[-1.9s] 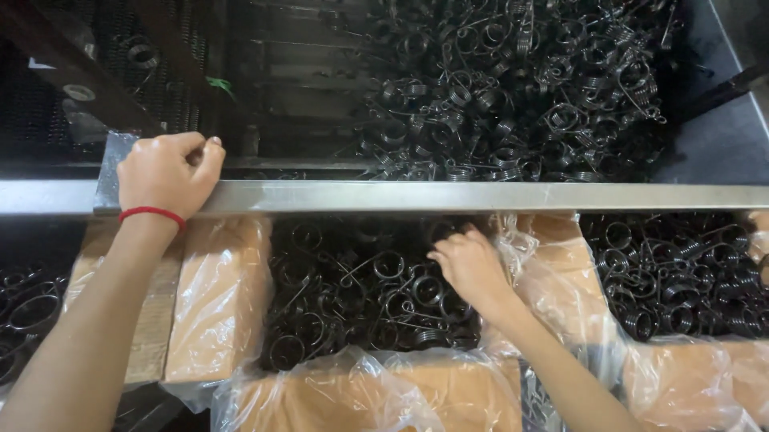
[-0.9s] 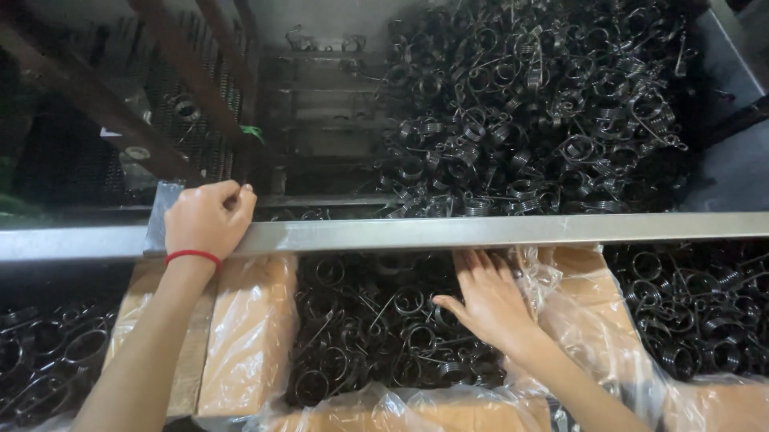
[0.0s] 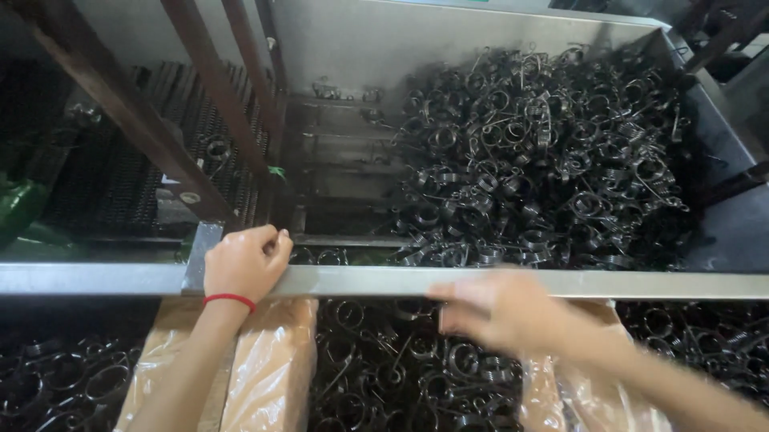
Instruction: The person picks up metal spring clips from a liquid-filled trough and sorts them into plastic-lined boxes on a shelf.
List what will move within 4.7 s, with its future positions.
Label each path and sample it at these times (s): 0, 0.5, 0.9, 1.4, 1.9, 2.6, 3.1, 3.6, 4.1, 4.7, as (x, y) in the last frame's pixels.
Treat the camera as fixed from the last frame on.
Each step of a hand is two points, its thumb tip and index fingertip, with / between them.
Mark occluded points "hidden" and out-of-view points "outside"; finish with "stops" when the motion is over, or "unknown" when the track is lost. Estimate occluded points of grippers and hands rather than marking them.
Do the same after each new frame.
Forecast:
tangled clump of black spring clips: hidden hidden hidden hidden hidden (435, 182) (431, 172) (463, 197) (472, 208) (510, 222)
right hand: (442, 323)/(425, 295) (415, 178)/(417, 174) (467, 131)/(471, 127) (454, 224)/(443, 198) (487, 194)/(482, 189) (435, 189)/(446, 173) (438, 153)/(435, 162) (464, 158)/(465, 170) (480, 178)/(485, 184) (517, 192)/(530, 199)

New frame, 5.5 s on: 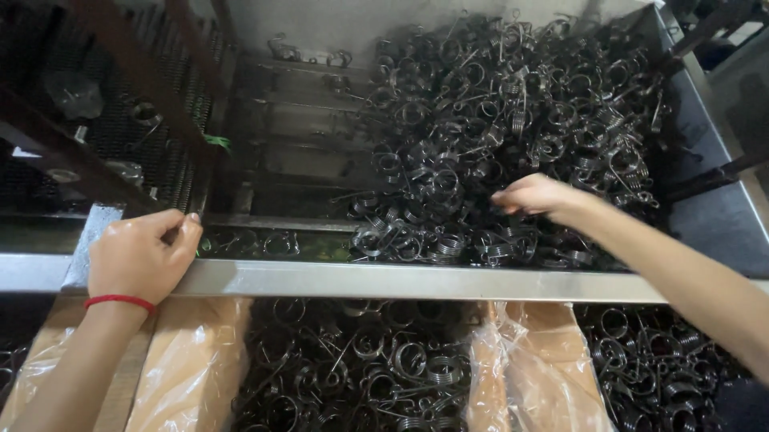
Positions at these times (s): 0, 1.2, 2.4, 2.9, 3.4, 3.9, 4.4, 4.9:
tangled clump of black spring clips: (487, 226) (436, 183) outside (336, 196) (309, 175) hidden hidden hidden
small bunch of black spring clips: hidden hidden hidden hidden hidden hidden (290, 235) (238, 229)
left hand: (190, 220)/(175, 256) (198, 224)/(192, 243) (200, 221)/(193, 239) (199, 220)/(191, 245) (196, 225)/(181, 253) (188, 221)/(166, 256) stops
right hand: (493, 198)/(499, 209) (446, 95)/(450, 109) outside (353, 168)/(357, 161) (320, 160)/(321, 155) (303, 178)/(298, 178) (302, 233)/(308, 240) (255, 232)/(254, 235)

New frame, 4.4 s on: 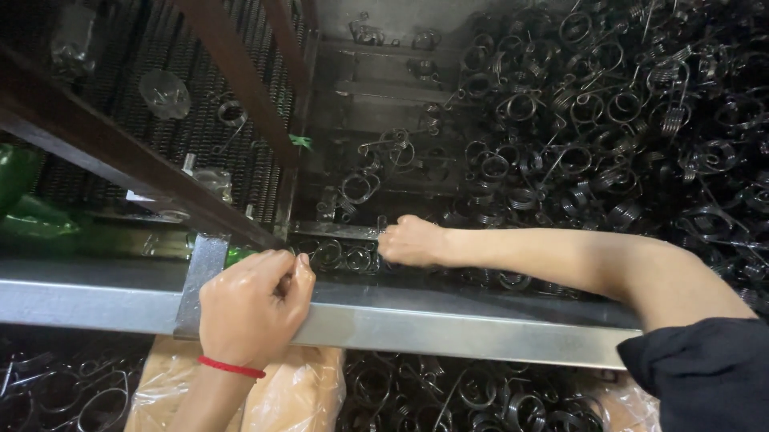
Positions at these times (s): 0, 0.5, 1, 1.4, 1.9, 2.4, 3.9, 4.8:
small bunch of black spring clips: (379, 246) (326, 240) (331, 249) (398, 231) (407, 240) (435, 382) outside hidden
left hand: (297, 258)/(276, 301) (299, 257)/(278, 300) (301, 265)/(283, 300) (299, 262)/(288, 292) (303, 257)/(290, 286) (303, 255)/(287, 278) (302, 251)/(291, 284) outside/(443, 383)
right hand: (391, 245)/(398, 252) (343, 243)/(342, 245) (346, 242)/(342, 247) (410, 232)/(405, 234) (409, 238)/(402, 242) (463, 404)/(450, 414) outside/(487, 413) outside

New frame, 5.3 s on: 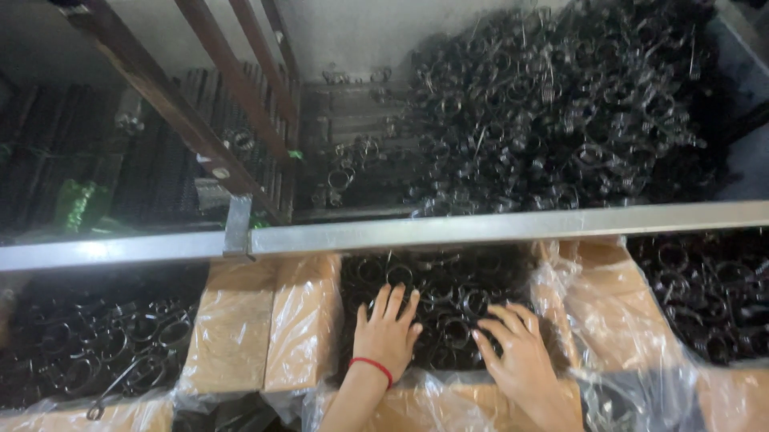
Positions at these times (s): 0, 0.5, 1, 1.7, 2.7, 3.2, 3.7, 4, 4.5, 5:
left hand: (417, 326)/(415, 292) (415, 326)/(416, 296) (421, 346)/(413, 318) (419, 343)/(416, 324) (298, 176)/(287, 175) (298, 178)/(288, 179) (301, 178)/(297, 191) (294, 178)/(294, 200) (288, 180)/(293, 210) (284, 187)/(294, 210)

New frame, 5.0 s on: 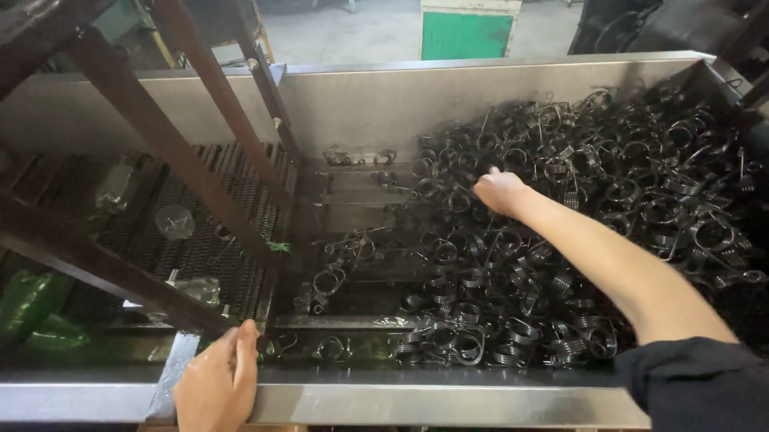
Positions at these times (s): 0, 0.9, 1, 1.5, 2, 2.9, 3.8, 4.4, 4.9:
handful of long-armed spring clips: hidden (431, 175) (454, 196) (495, 216) (413, 212) (389, 218) (394, 202) (394, 232) (386, 220)
left hand: (247, 326)/(261, 346) (253, 325)/(260, 362) (252, 324)/(255, 364) (251, 325)/(255, 367) (251, 325)/(250, 371) (253, 325)/(244, 370) (257, 330)/(245, 378) stops
right hand: (492, 195)/(484, 194) (455, 194)/(449, 190) (465, 189)/(452, 179) (529, 233)/(512, 232) (415, 214)/(416, 208) (377, 211)/(389, 212) (387, 210)/(399, 205) (392, 227)/(398, 221) (391, 224)/(386, 220)

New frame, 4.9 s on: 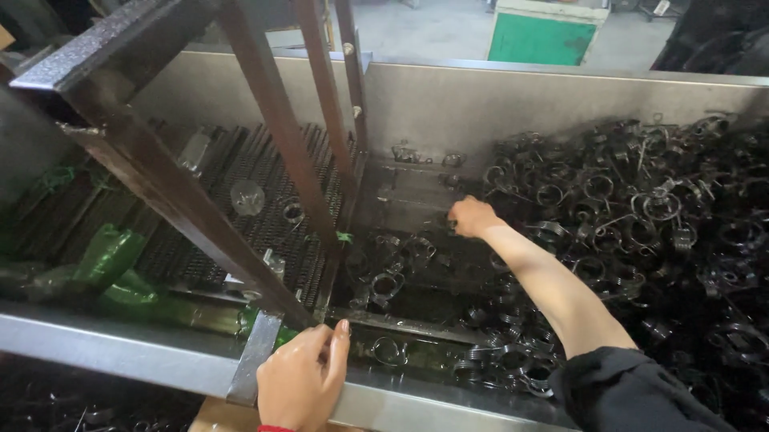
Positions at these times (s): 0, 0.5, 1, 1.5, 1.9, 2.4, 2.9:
handful of long-armed spring clips: (453, 223) (448, 218) (422, 225) outside outside outside outside
left hand: (341, 327)/(326, 366) (342, 326)/(329, 363) (345, 327)/(327, 359) (331, 315)/(330, 319) (337, 316)/(330, 322) (340, 316)/(333, 326) (347, 322)/(336, 322)
right hand: (458, 229)/(452, 224) (449, 228)/(451, 224) (439, 218)/(431, 231) outside outside outside outside

